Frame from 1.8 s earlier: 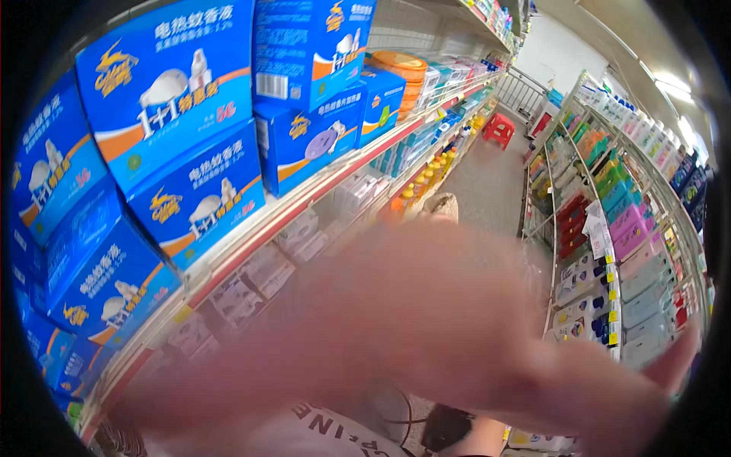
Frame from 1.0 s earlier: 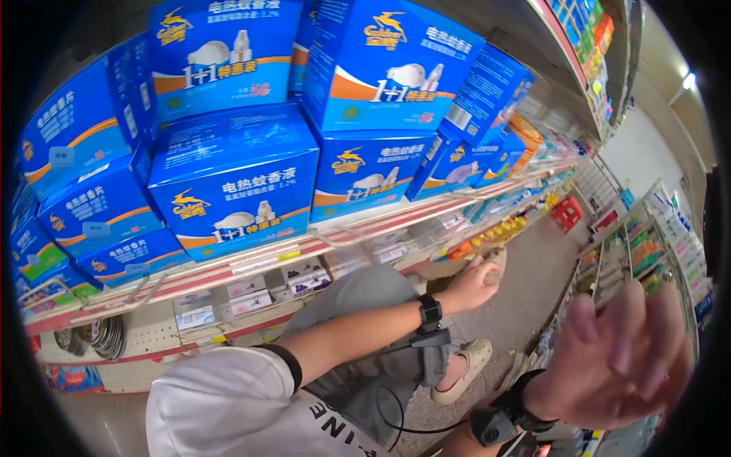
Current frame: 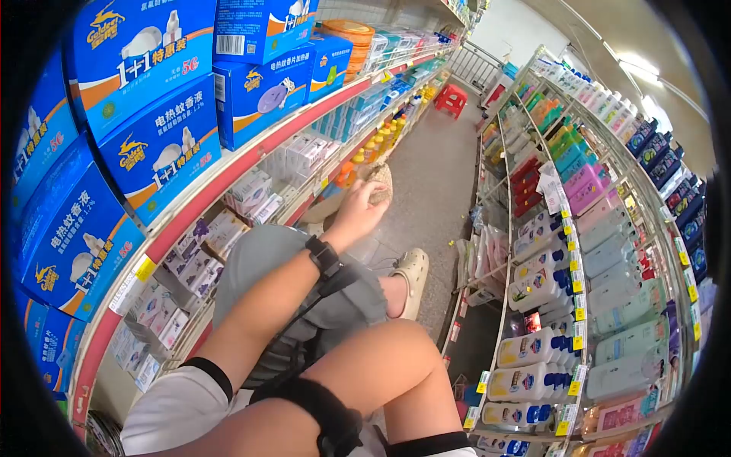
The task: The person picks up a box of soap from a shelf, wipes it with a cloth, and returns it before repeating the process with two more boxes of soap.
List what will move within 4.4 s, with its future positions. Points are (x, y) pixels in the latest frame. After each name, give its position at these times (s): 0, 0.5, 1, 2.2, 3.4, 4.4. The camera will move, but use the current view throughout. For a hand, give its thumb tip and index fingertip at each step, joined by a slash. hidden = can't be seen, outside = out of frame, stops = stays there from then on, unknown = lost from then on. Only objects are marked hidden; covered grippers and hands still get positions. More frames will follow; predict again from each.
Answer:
brown cloth: (376, 191) (377, 193) (377, 194) (367, 185) (337, 185) (448, 224)
left hand: (387, 202)/(383, 188) (386, 206)/(386, 189) (392, 206)/(391, 188) (374, 209)/(375, 182) (341, 210)/(341, 185) (425, 274)/(442, 248)
right hand: outside (142, 290)/(129, 268) unknown

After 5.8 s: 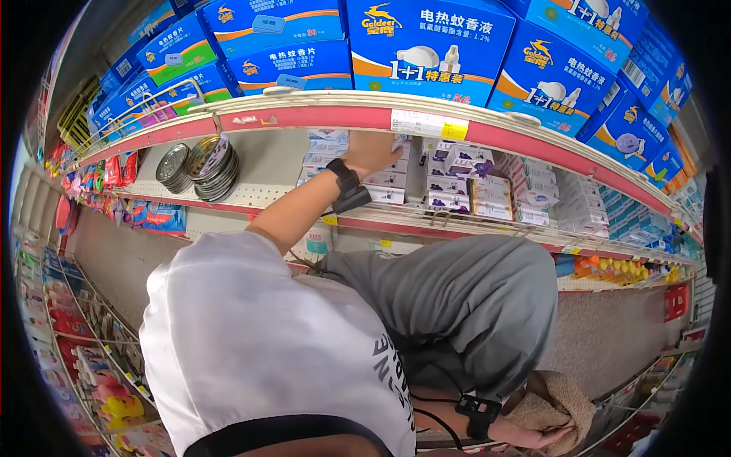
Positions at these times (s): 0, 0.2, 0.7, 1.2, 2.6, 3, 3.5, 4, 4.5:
brown cloth: hidden hidden hidden (564, 420) (586, 387) (583, 373) (585, 330) (582, 315) (595, 322)
pink and white LUX soap box: (391, 154) (389, 150) (384, 148) (610, 359) (595, 337) (605, 311) (611, 271) (612, 257) (614, 253)
left hand: (403, 148)/(394, 127) (409, 172)/(383, 148) (435, 164)/(418, 136) (631, 310)/(609, 358) (609, 309)/(612, 335) (615, 276)/(624, 302) (610, 238)/(630, 261) (609, 220)/(627, 235) (610, 223)/(625, 237)

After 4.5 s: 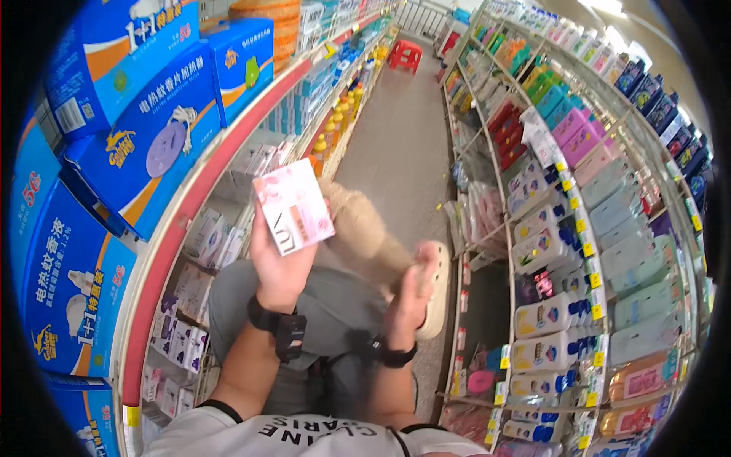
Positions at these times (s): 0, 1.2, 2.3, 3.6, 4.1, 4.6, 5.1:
brown cloth: (365, 238) (406, 269) (390, 284) (381, 276) (386, 272) (401, 274) (411, 272)
pink and white LUX soap box: (294, 207) (348, 233) (357, 233) (366, 242) (361, 241) (354, 248) (368, 240)
left hand: (255, 203)/(285, 177) (321, 214)/(339, 194) (344, 225)/(359, 212) (341, 224)/(365, 248) (340, 221)/(366, 219) (307, 215)/(346, 221) (324, 219)/(347, 209)
right hand: (410, 268)/(425, 246) (386, 261)/(415, 246) (386, 295)/(403, 252) (359, 295)/(373, 255) (364, 280)/(381, 248) (400, 267)/(418, 246) (391, 267)/(416, 246)

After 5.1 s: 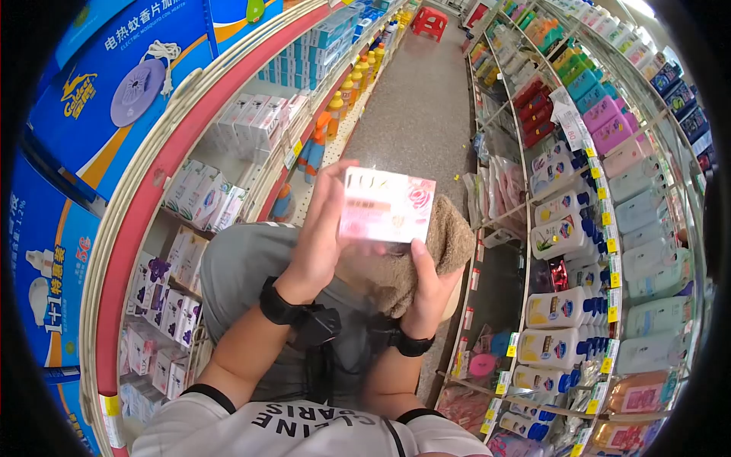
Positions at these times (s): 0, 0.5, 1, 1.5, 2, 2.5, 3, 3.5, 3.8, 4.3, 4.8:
brown cloth: (434, 249) (438, 258) (438, 262) (430, 261) (428, 278) (423, 264) (427, 272) (413, 256) (415, 252) (407, 264) (399, 261)
pink and white LUX soap box: (387, 207) (396, 208) (393, 215) (386, 202) (389, 206) (388, 209) (401, 214) (374, 214) (374, 214) (383, 211) (378, 214)
left hand: (334, 178)/(363, 168) (396, 236)/(373, 165) (383, 220)/(374, 182) (372, 203)/(371, 183) (371, 199)/(379, 186) (367, 194)/(383, 195) (360, 188)/(381, 176) (362, 210)/(374, 181) (343, 199)/(378, 184) (317, 175)/(384, 183) (298, 185)/(365, 184)
right hand: (412, 242)/(442, 219) (424, 255)/(455, 222) (437, 263)/(452, 223) (399, 276)/(423, 233) (422, 296)/(422, 252) (441, 256)/(447, 226) (442, 277)/(434, 230) (410, 258)/(424, 220) (410, 244)/(426, 214) (417, 262)/(430, 222) (391, 257)/(417, 217)

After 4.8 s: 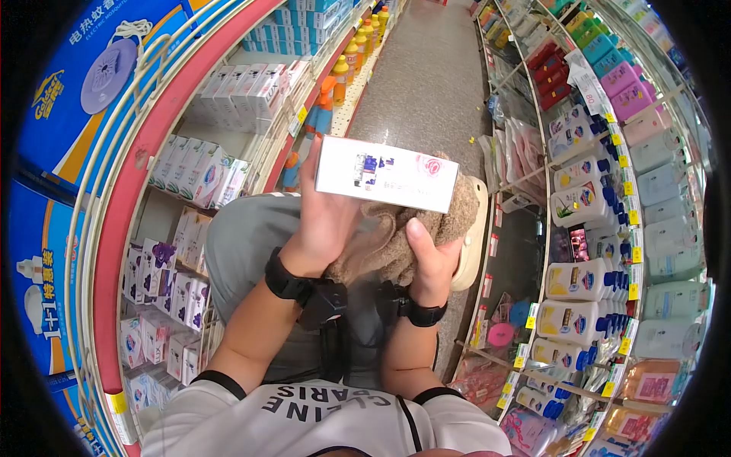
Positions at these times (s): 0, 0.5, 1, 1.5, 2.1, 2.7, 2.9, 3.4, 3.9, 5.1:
brown cloth: (413, 228) (430, 229) (447, 212) (443, 230) (453, 221) (449, 227) (460, 222) (468, 222) (426, 204) (446, 220)
pink and white LUX soap box: (386, 175) (431, 173) (405, 168) (396, 172) (389, 191) (390, 197) (409, 190) (430, 190) (416, 152) (416, 168)
left hand: (293, 148)/(369, 142) (380, 156)/(386, 140) (407, 181)/(374, 131) (388, 175)/(370, 121) (350, 169)/(396, 138) (311, 148)/(409, 145) (358, 148)/(405, 153) (434, 222)/(424, 195) (400, 180)/(410, 176) (414, 183)/(420, 172)
right hand: (404, 224)/(432, 178) (438, 197)/(465, 175) (419, 203)/(458, 175) (450, 229)/(469, 169) (416, 228)/(434, 204) (438, 221)/(468, 185) (446, 214)/(478, 184) (472, 197)/(486, 179) (400, 206)/(418, 168) (448, 194)/(466, 176)

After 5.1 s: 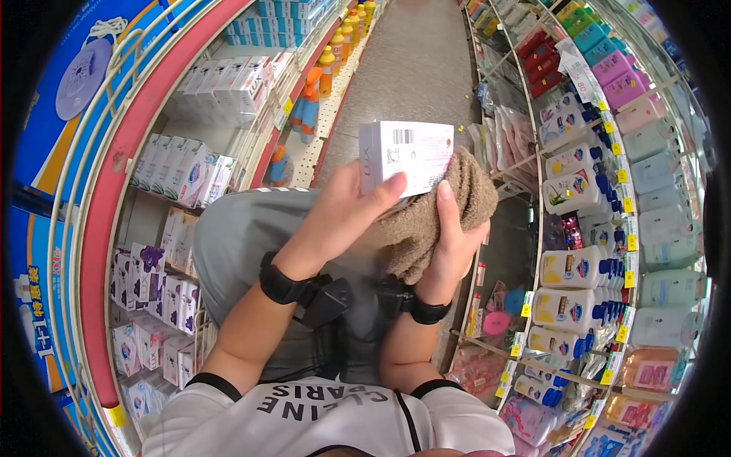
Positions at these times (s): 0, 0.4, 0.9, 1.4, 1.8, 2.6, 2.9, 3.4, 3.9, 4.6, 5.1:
brown cloth: (440, 211) (433, 210) (441, 215) (437, 216) (443, 219) (486, 247) (483, 306) (441, 205) (417, 187) (398, 222) (400, 200)
pink and white LUX soap box: (407, 158) (394, 147) (375, 128) (394, 159) (400, 165) (393, 199) (413, 285) (331, 190) (368, 181) (377, 189) (374, 206)
left hand: (405, 175)/(411, 163) (408, 189)/(397, 159) (365, 150)/(371, 128) (364, 147)/(388, 137) (404, 184)/(404, 155) (457, 285)/(369, 135) (442, 334)/(369, 164) (319, 199)/(321, 147) (356, 183)/(363, 164) (378, 207)/(371, 178) (378, 216)/(376, 189)
right hand: (441, 184)/(459, 165) (432, 186)/(450, 167) (448, 191)/(459, 173) (447, 200)/(462, 180) (437, 197)/(460, 180) (497, 228)/(496, 199) (512, 295)/(522, 258) (426, 211)/(438, 198) (407, 195)/(406, 180) (432, 208)/(421, 204) (402, 206)/(392, 199)

